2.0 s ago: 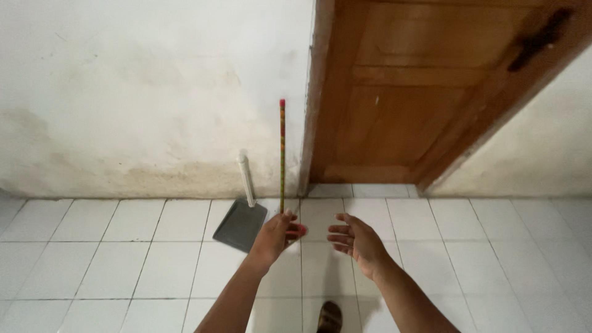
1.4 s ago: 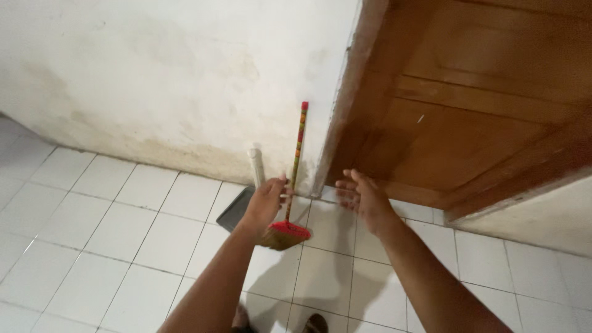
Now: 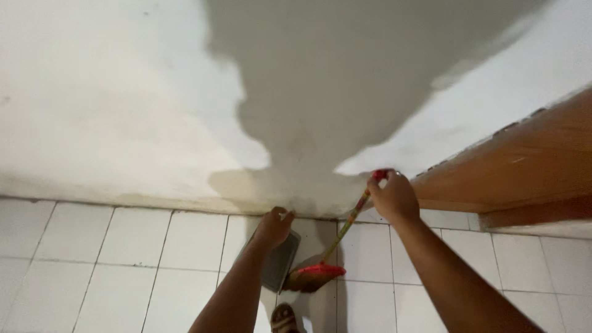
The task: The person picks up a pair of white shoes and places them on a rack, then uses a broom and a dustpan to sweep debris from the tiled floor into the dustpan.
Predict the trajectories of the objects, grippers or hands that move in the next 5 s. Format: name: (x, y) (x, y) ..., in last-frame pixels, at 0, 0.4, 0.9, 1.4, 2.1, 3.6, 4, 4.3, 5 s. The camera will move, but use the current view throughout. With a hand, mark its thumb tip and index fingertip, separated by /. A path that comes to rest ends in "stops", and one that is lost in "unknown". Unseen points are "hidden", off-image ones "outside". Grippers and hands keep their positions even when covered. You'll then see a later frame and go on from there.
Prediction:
red-trimmed straw broom: (344, 231) (336, 231) (329, 239) (329, 242) (362, 281) (409, 229) (384, 278) (391, 287) (374, 305)
gray dustpan with white handle: (279, 259) (279, 259) (246, 257) (253, 259) (273, 266) (316, 295) (302, 306) (305, 323) (303, 326)
left hand: (293, 213)/(283, 211) (289, 221)/(278, 207) (270, 239)/(261, 226) (262, 260)/(262, 249) (278, 260)/(272, 254) (319, 310)/(303, 299) (303, 330)/(287, 319) outside/(283, 328) outside
right hand: (369, 180)/(378, 182) (358, 178)/(368, 184) (351, 187)/(362, 194) (349, 194)/(358, 203) (451, 317)/(439, 307) (449, 270)/(449, 270) outside (445, 332)/outside outside

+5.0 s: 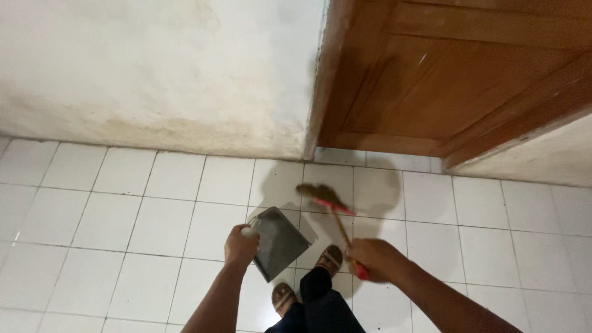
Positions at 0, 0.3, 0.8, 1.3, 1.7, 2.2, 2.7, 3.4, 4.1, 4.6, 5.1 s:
red-trimmed straw broom: (339, 223) (363, 229) (468, 188) (487, 184) (470, 199) (490, 176) (480, 188) (484, 198) (497, 183) (474, 219) (509, 218)
gray dustpan with white handle: (274, 241) (281, 251) (312, 257) (348, 247) (373, 238) (376, 206) (378, 213) (360, 214) (362, 219) (370, 214) (370, 222)
left hand: (256, 236)/(250, 228) (265, 246)/(258, 236) (293, 253)/(283, 243) (332, 255)/(318, 246) (349, 225)/(336, 219) (350, 218)/(340, 219) (360, 209)/(346, 213) (342, 226)/(326, 231) (346, 226)/(329, 232) (352, 220)/(334, 226) (348, 229)/(331, 234)
right hand: (350, 267)/(352, 264) (390, 253)/(390, 250) (484, 195)/(481, 197) (481, 207)/(483, 210) (485, 208)/(484, 210) (485, 205)/(485, 206) (496, 178)/(491, 184) (465, 220)/(472, 227) (503, 197)/(503, 202) (467, 243)/(464, 243) (520, 230)/(523, 237)

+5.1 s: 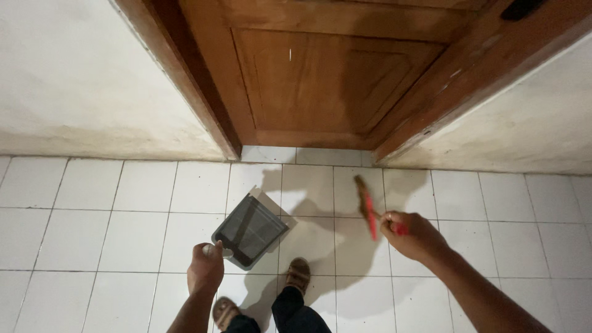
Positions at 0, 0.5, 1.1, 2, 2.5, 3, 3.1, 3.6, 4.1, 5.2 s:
red-trimmed straw broom: (377, 216) (336, 255) (350, 250) (302, 269) (341, 228) (309, 322) (306, 308) (281, 257) outside (265, 331)
gray dustpan with white handle: (249, 231) (230, 249) (204, 277) (228, 287) (250, 319) outside outside outside outside outside
left hand: (218, 243)/(207, 248) (199, 265)/(189, 269) (188, 290)/(176, 294) (201, 313)/(190, 317) outside outside outside outside outside outside
right hand: (385, 228)/(389, 234) (321, 275)/(322, 276) (357, 255)/(359, 256) (317, 279)/(317, 277) (344, 248)/(350, 250) (321, 331)/(337, 328) (317, 301)/(321, 299) (297, 281)/(298, 277) outside (289, 324)/(290, 312)

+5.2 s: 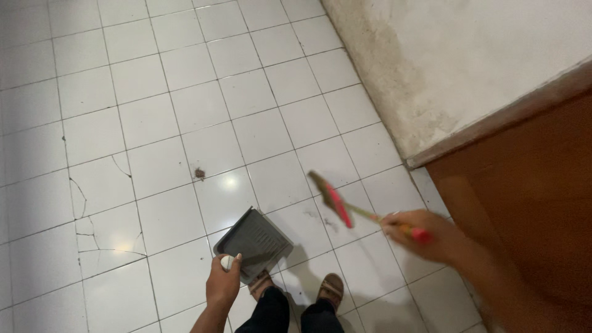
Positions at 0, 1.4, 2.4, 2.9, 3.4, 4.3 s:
red-trimmed straw broom: (362, 213) (454, 206) (401, 192) (367, 208) (329, 210) (455, 237)
gray dustpan with white handle: (251, 244) (289, 247) (285, 243) (274, 256) (275, 253) (281, 253)
left hand: (239, 256)/(228, 260) (274, 265)/(257, 265) (267, 273)/(253, 275) (261, 277)/(250, 283) (258, 280)/(245, 285) (263, 275)/(247, 277)
right hand: (386, 230)/(385, 229) (442, 223)/(440, 222) (394, 226)/(395, 223) (388, 235)/(385, 231) (356, 253)/(355, 253) (470, 254)/(467, 251)

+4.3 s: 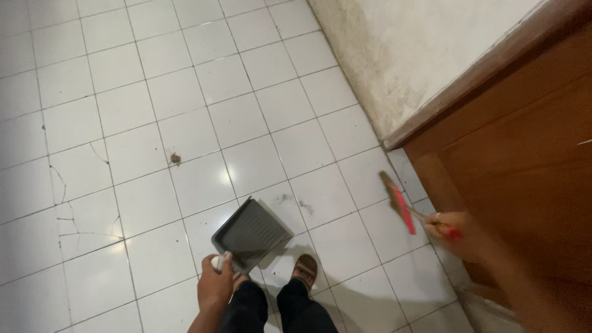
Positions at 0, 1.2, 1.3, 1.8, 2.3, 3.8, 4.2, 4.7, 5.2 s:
red-trimmed straw broom: (416, 214) (281, 201) (298, 198) (308, 216) (241, 211) (305, 228) (225, 226) (240, 185) (229, 218)
gray dustpan with white handle: (250, 234) (206, 243) (201, 241) (194, 238) (195, 247) (183, 242) (177, 248) (162, 260) (165, 252)
left hand: (229, 255)/(216, 258) (189, 257)/(181, 260) (185, 256)/(177, 258) (178, 256)/(170, 256) (179, 263)/(172, 266) (167, 267)/(160, 267) (164, 270)/(158, 274) (154, 275)/(146, 280) (152, 272)/(144, 276)
right hand: (429, 229)/(428, 227) (305, 205)/(306, 210) (330, 201)/(329, 206) (293, 239)/(296, 237) (253, 223)/(258, 222) (294, 254)/(300, 252) (218, 247)/(226, 245) (247, 195)/(255, 198) (234, 256)/(233, 253)

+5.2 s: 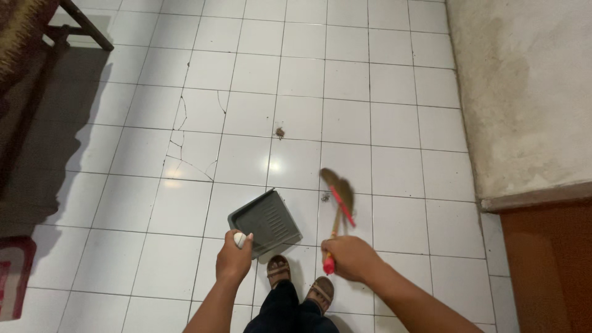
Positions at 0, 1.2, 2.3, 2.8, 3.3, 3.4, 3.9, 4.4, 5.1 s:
red-trimmed straw broom: (337, 222) (310, 208) (284, 112) (287, 141) (290, 115) (285, 112) (290, 162) (254, 120) (309, 172)
gray dustpan with white handle: (264, 223) (227, 234) (234, 222) (225, 199) (233, 204) (233, 209) (232, 218) (234, 216) (231, 228)
left hand: (251, 236)/(239, 236) (206, 245)/(198, 249) (219, 244)/(211, 252) (213, 214)/(206, 222) (214, 232)/(206, 239) (216, 237)/(209, 244) (216, 238)/(207, 248) (219, 242)/(211, 252) (216, 246)/(207, 255)
right hand: (330, 259)/(329, 255) (321, 250)/(319, 246) (296, 135)/(300, 132) (314, 164)/(323, 161) (316, 127)/(317, 130) (308, 132)/(308, 133) (329, 183)/(323, 187) (278, 143)/(273, 142) (365, 182)/(359, 188)

